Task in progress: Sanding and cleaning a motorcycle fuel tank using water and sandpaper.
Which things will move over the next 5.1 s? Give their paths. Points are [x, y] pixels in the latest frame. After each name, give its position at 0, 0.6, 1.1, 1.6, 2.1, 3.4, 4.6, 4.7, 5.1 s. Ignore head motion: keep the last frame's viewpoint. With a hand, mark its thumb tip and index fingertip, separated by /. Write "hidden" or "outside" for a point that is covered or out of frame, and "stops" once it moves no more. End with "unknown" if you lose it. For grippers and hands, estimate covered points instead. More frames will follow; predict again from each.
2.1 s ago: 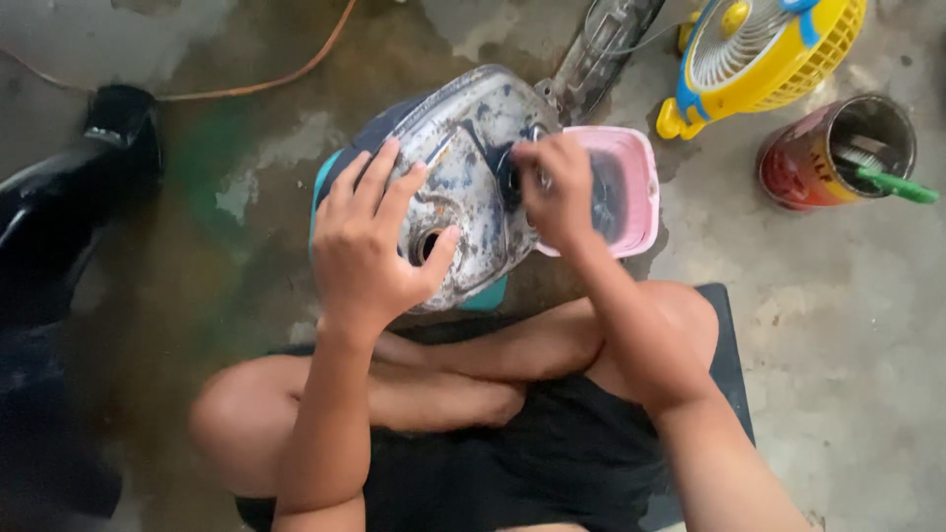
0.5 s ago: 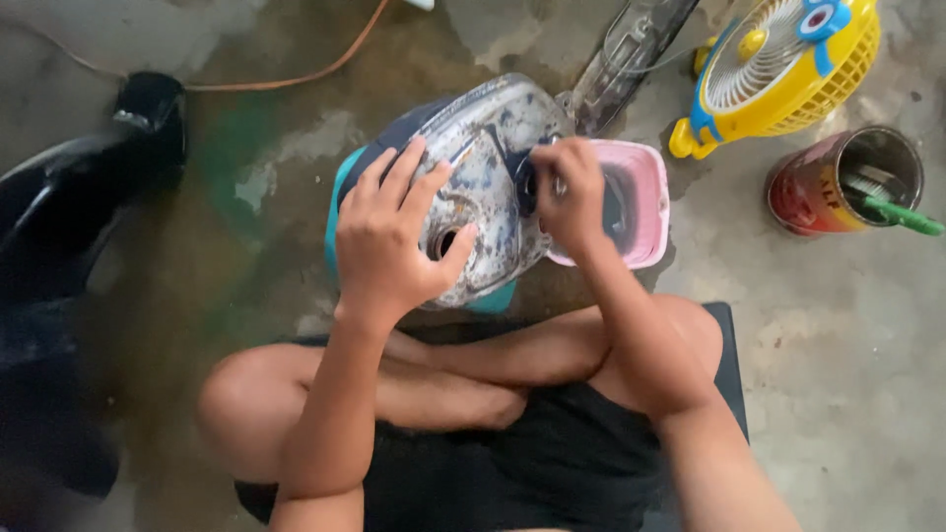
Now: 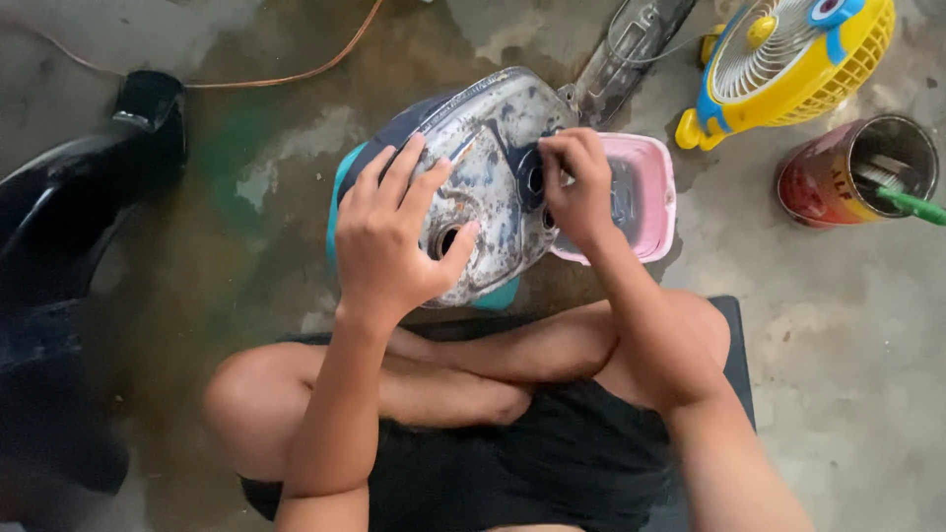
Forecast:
small dark piece of sandpaper: [541, 149] [526, 174] [538, 154] [537, 154] [538, 154] [524, 174] [533, 159] [530, 166] [521, 181]
right hand: [543, 158]/[545, 151] [538, 161]/[536, 155] [548, 153]/[547, 145] [544, 161]/[542, 155] [541, 171]/[535, 163] [536, 172]/[531, 161] [537, 176]/[529, 177] [545, 166]/[538, 153] [530, 181]/[524, 171]

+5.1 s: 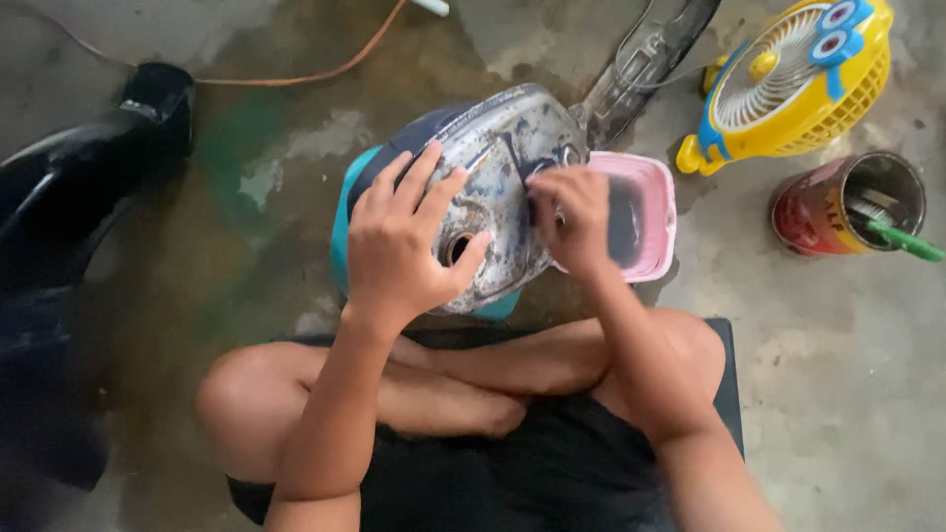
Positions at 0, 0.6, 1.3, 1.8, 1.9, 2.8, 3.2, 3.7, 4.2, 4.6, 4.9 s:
small dark piece of sandpaper: [531, 191] [534, 188] [557, 172] [535, 193] [547, 170] [532, 198] stops
right hand: [539, 191]/[535, 181] [546, 187]/[534, 181] [561, 181]/[562, 163] [542, 197]/[530, 184] [560, 180]/[549, 164] [552, 207]/[533, 181] [557, 200]/[538, 178] [551, 204]/[535, 181] [548, 203]/[531, 181] [555, 192]/[541, 172] [551, 193]/[529, 179]

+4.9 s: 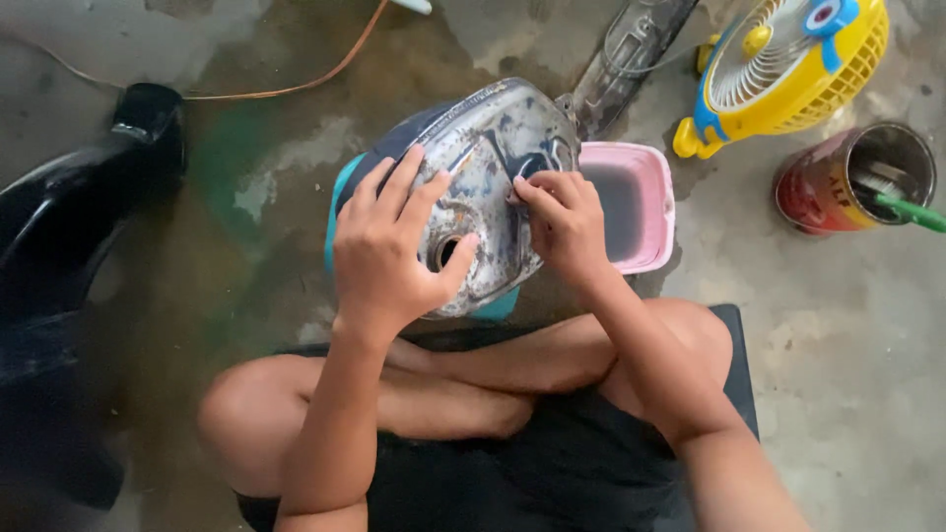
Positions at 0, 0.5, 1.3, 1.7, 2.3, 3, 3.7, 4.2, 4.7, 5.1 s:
small dark piece of sandpaper: [517, 195] [516, 194] [518, 193] [517, 194] [524, 183] [517, 194] [517, 193] [517, 197] [519, 192] [532, 177]

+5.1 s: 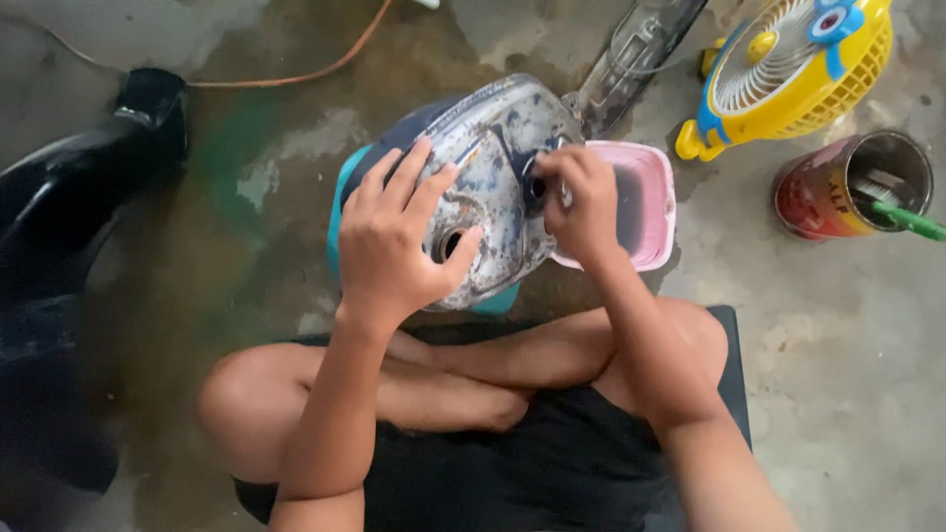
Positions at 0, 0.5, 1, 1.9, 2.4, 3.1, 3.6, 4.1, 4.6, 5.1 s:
small dark piece of sandpaper: [538, 170] [530, 189] [524, 192] [534, 178] [524, 192] [541, 166] [542, 165] [531, 184] [522, 191] [520, 192]
right hand: [552, 192]/[535, 180] [542, 190]/[528, 180] [548, 189]/[531, 178] [550, 197]/[532, 182] [544, 193]/[529, 178] [555, 181]/[544, 158] [554, 192]/[541, 176] [550, 200]/[531, 180] stops

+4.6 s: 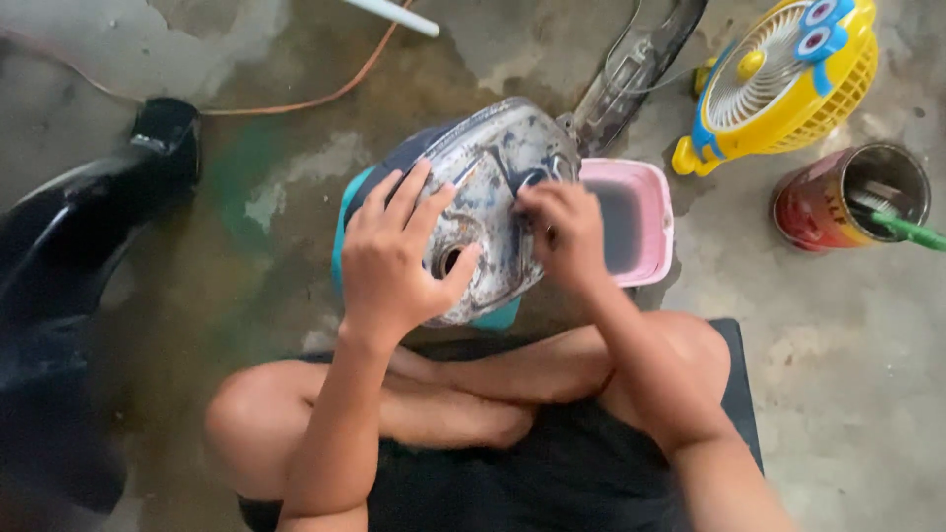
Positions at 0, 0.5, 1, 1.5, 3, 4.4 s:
worn metal motorcycle fuel tank: [464, 210] [461, 211] [463, 210] [470, 206] [483, 199] [473, 196]
small dark piece of sandpaper: [522, 204] [519, 205] [588, 157] [590, 211] [521, 210] [520, 201]
right hand: [540, 212]/[524, 195] [545, 213]/[527, 190] [597, 168]/[592, 150] [593, 212]/[598, 201] [522, 218]/[525, 215] [519, 205]/[533, 206]

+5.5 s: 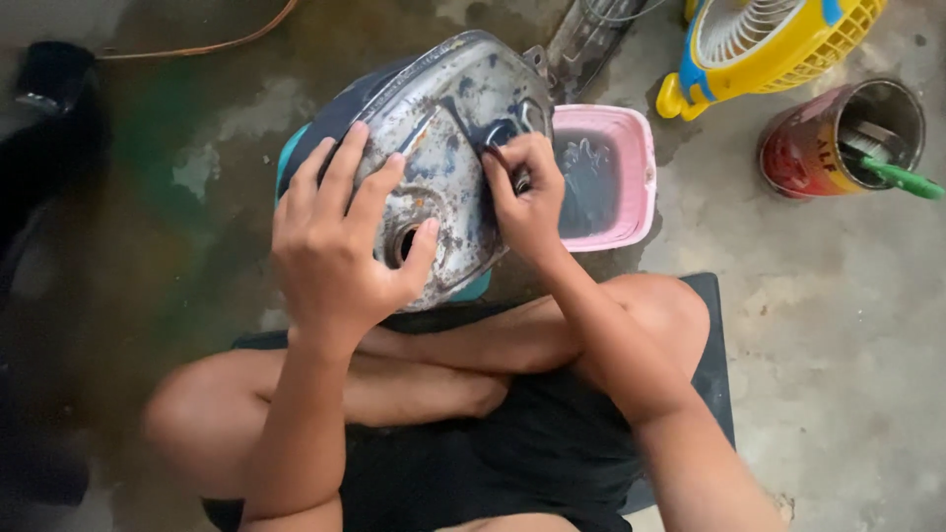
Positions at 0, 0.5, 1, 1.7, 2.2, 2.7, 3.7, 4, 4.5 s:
worn metal motorcycle fuel tank: [423, 168] [413, 167] [410, 166] [407, 165] [404, 173] [409, 170] [403, 171] stops
small dark piece of sandpaper: [492, 152] [490, 170] [494, 153] [498, 149] [495, 156] [498, 162] [499, 166] [498, 159] [504, 174]
right hand: [489, 156]/[505, 163] [493, 176]/[505, 180] [495, 160]/[509, 170] [496, 158]/[510, 167] [494, 163]/[507, 173] [497, 167]/[510, 175] [501, 173]/[509, 177] [499, 168]/[511, 175] [505, 181]/[519, 186]

